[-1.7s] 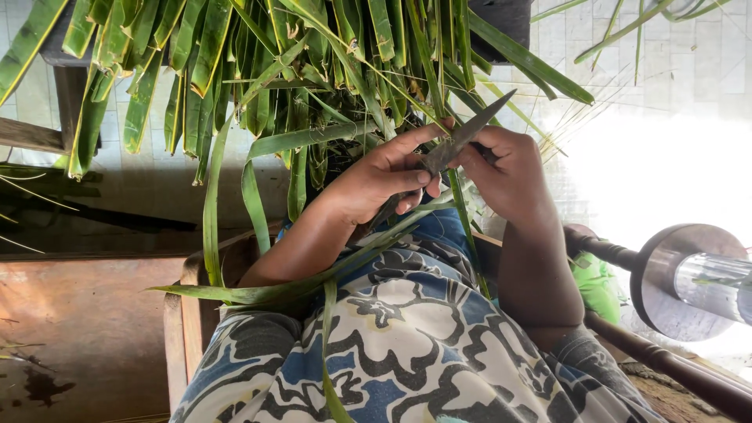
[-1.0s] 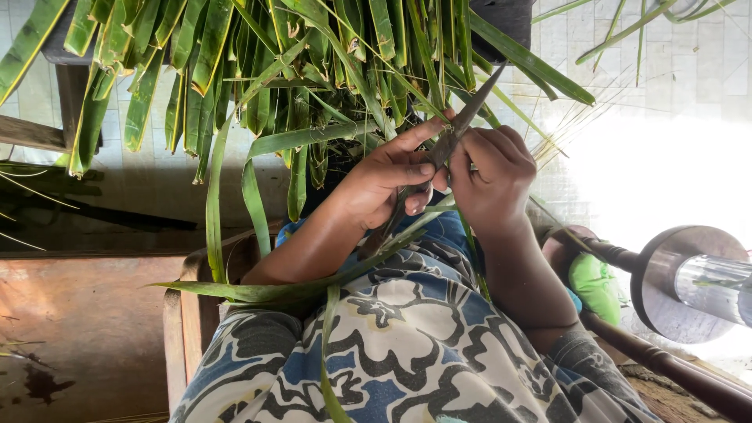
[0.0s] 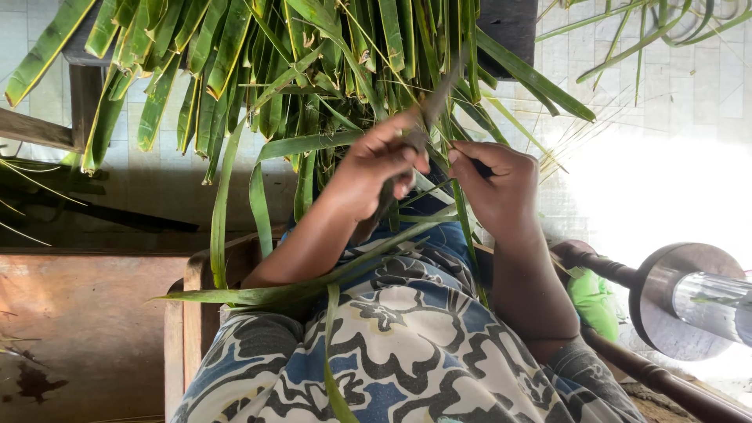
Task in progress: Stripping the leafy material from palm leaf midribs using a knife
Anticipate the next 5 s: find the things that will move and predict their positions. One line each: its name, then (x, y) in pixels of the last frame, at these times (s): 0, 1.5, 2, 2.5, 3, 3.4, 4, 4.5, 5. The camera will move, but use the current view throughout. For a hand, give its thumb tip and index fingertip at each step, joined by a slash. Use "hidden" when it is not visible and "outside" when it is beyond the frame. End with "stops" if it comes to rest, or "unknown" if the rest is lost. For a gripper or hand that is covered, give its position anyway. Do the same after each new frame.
knife with dark handle: (417, 135) (439, 162) (441, 157) (432, 147) (441, 161) (420, 137) (435, 151) (438, 160) (428, 152)
thin palm leaf midrib: (442, 136) (456, 141) (458, 138) (450, 136) (455, 138) (445, 134) (445, 134) (453, 135) (444, 135)
left hand: (412, 154)/(420, 110) (428, 180)/(445, 135) (434, 175)/(446, 128) (426, 163)/(436, 118) (433, 178)/(448, 134) (416, 153)/(424, 107) (430, 168)/(441, 126) (431, 178)/(445, 130) (421, 167)/(432, 123)
right hand: (450, 150)/(452, 147) (460, 151)/(459, 147) (463, 148)/(460, 147) (459, 147)/(459, 140) (461, 144)/(454, 147) (454, 145)/(449, 143) (453, 146)/(447, 148) (466, 146)/(455, 139) (456, 145)/(452, 134)

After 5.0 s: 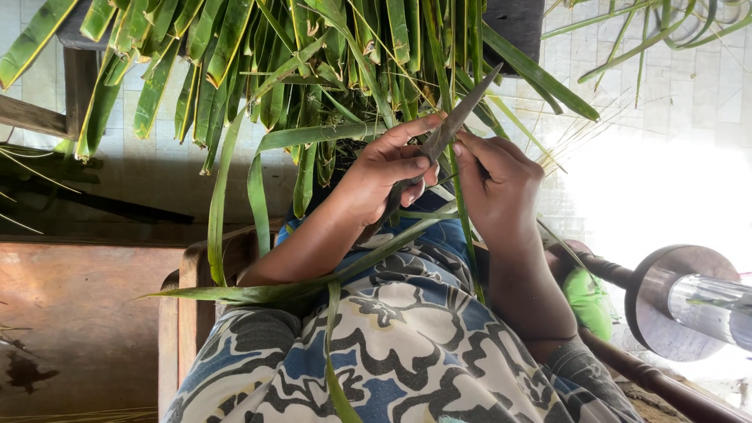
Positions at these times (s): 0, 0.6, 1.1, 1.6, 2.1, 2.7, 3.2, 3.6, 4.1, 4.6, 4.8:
knife with dark handle: (432, 147) (429, 146) (414, 133) (418, 133) (435, 157) (425, 148) (397, 126) (447, 172) (442, 170) (439, 158) (428, 141)
thin palm leaf midrib: (450, 130) (450, 131) (443, 131) (449, 130) (453, 134) (447, 135) (450, 137) (463, 140) (461, 140) (457, 133) (450, 131)
left hand: (425, 163)/(437, 118) (426, 163)/(439, 111) (413, 148)/(418, 97) (414, 151)/(427, 103) (429, 176)/(448, 123) (418, 169)/(429, 120) (396, 140)/(406, 94) (440, 190)/(461, 132) (432, 187)/(456, 133) (434, 173)/(452, 124) (423, 157)/(438, 109)
right hand: (462, 141)/(458, 129) (465, 143)/(459, 133) (454, 146)/(450, 134) (464, 143)/(459, 132) (458, 148)/(453, 146) (460, 148)/(455, 140) (467, 150)/(460, 144) (472, 150)/(460, 147) (470, 155)/(459, 150) (464, 147)/(452, 165) (463, 156)/(453, 145)

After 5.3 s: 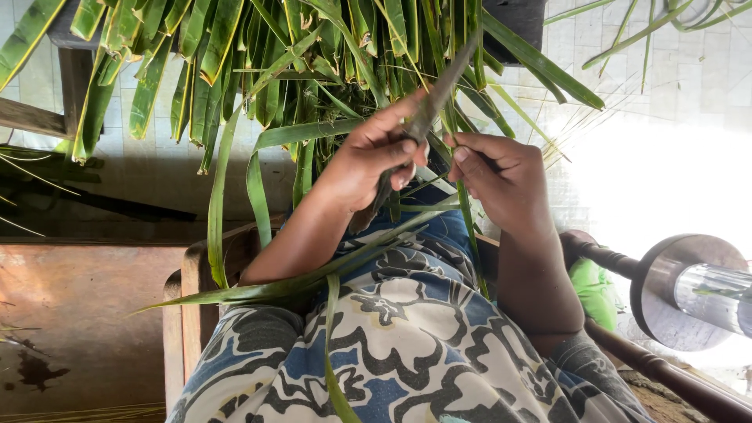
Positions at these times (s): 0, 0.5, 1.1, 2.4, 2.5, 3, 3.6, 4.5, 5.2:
knife with dark handle: (415, 129) (423, 142) (407, 126) (411, 128) (414, 130) (417, 132) (416, 131) (429, 145) (434, 149)
left hand: (411, 148)/(422, 91) (418, 159)/(434, 105) (402, 145)/(414, 92) (412, 149)/(420, 94) (412, 153)/(420, 96) (415, 152)/(421, 94) (413, 150)/(419, 94) (424, 165)/(432, 117) (428, 170)/(438, 123)

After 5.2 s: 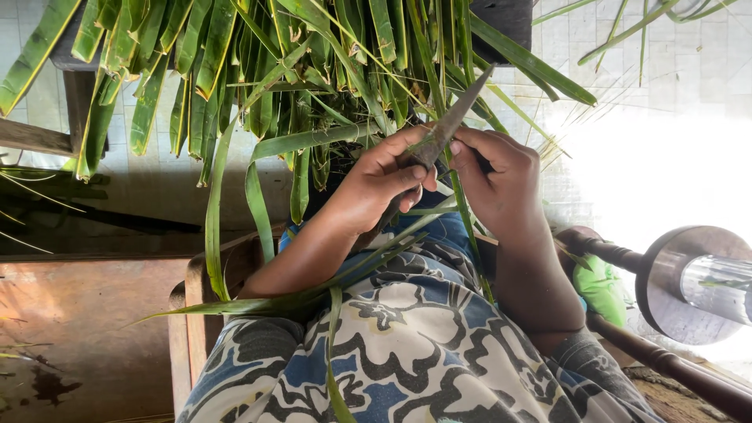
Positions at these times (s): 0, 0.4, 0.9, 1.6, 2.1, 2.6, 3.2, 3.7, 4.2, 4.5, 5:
knife with dark handle: (428, 153) (434, 158) (435, 169) (435, 166) (428, 147) (420, 138) (430, 150) (426, 138) (442, 144) (442, 126) (437, 124)
thin palm leaf midrib: (444, 125) (448, 126) (450, 136) (451, 132) (446, 127) (441, 127) (436, 129) (437, 116) (457, 124) (462, 120) (460, 119)
left hand: (422, 173)/(430, 127) (431, 178)/(441, 124) (426, 188)/(446, 131) (427, 186)/(445, 131) (428, 167)/(431, 112) (419, 158)/(422, 102) (422, 169)/(439, 116) (423, 152)/(433, 105) (434, 164)/(451, 114) (436, 143)/(448, 98) (432, 142)/(441, 93)
right hand: (455, 141)/(450, 135) (462, 139)/(456, 140) (462, 146)/(458, 149) (468, 146)/(456, 145) (453, 145)/(451, 134) (451, 148)/(448, 135) (448, 148)/(441, 143) (449, 137)/(445, 130) (454, 136)/(448, 137) (478, 132)/(466, 124) (476, 134)/(468, 131)

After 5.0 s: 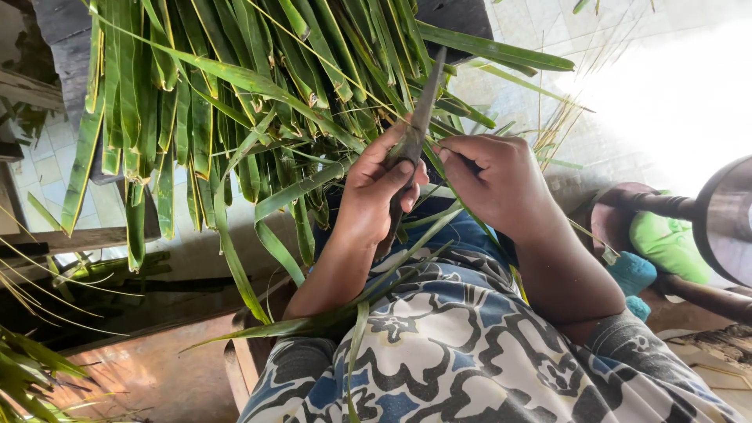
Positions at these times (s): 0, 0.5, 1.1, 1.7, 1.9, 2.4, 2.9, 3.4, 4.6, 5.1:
knife with dark handle: (410, 149) (410, 155) (395, 147) (396, 152) (428, 177) (406, 160) (407, 161) (417, 166) (409, 159) (406, 158)
left hand: (410, 167)/(404, 119) (410, 175)/(409, 129) (397, 164)/(386, 115) (395, 171)/(392, 124) (423, 195)/(430, 143) (404, 179)/(400, 127) (407, 179)/(409, 129) (414, 185)/(418, 138) (406, 179)/(404, 131) (404, 176)/(403, 126)
right hand: (445, 152)/(437, 150) (447, 154)/(437, 152) (446, 157)/(435, 155) (452, 158)/(438, 160) (452, 163)/(438, 170) (446, 161)/(430, 165) (440, 157)/(423, 164) (435, 154)/(430, 158) (434, 156)/(428, 149) (440, 154)/(432, 150)

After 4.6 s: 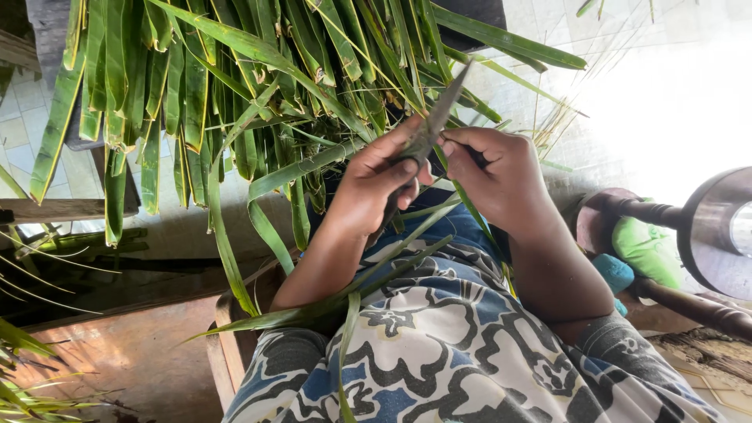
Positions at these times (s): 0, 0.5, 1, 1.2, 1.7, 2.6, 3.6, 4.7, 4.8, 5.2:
knife with dark handle: (417, 148) (414, 146) (412, 145) (406, 142) (418, 148) (428, 151) (427, 148) (397, 137) (404, 141) (387, 132)
left hand: (412, 169)/(415, 118) (411, 165)/(413, 113) (410, 164)/(405, 101) (405, 157)/(400, 99) (413, 170)/(416, 115) (424, 171)/(428, 120) (421, 168)/(421, 116) (397, 155)/(391, 104) (402, 160)/(401, 106) (387, 150)/(385, 100)

